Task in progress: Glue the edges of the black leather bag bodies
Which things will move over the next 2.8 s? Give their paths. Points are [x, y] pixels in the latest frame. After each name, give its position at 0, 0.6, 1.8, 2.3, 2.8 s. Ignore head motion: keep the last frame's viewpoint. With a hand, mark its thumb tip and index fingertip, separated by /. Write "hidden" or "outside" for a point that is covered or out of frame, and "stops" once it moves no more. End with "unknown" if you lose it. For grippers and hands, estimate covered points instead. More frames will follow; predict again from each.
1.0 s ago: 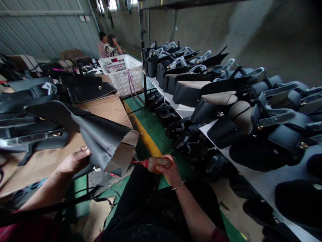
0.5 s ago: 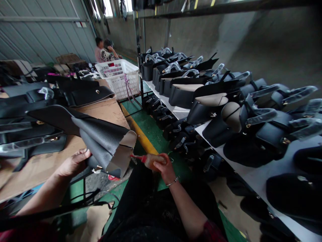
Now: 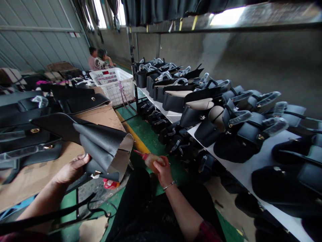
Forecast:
glue squeeze bottle with red nozzle: [153, 162] [149, 160] [182, 167] [267, 239] outside
black leather bag body: [98, 148] [99, 147] hidden [190, 168] [234, 209]
right hand: [154, 163]/[158, 159] [150, 159]/[156, 156] [186, 169]/[188, 167] outside/[268, 237] outside

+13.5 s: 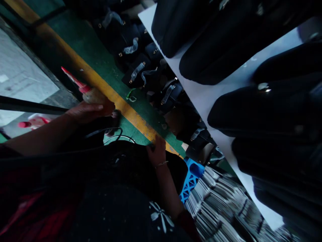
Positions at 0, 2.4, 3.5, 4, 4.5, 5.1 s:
glue squeeze bottle with red nozzle: [94, 97] [9, 132] outside outside outside outside

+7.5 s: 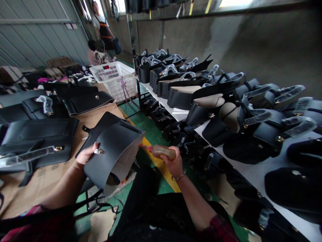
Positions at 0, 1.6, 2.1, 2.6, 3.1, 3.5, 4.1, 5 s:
glue squeeze bottle with red nozzle: [162, 152] [155, 176] [156, 174] [153, 182] [151, 185] [157, 182] [171, 170] [171, 155]
black leather bag body: [113, 152] hidden hidden [114, 151] [114, 151] [112, 153] [97, 135] [111, 139]
right hand: [162, 155]/[168, 150] [156, 179]/[161, 171] [156, 177]/[163, 170] [153, 182]/[159, 176] [153, 184]/[159, 178] [160, 181]/[160, 176] [174, 173]/[180, 166] [169, 157]/[176, 151]

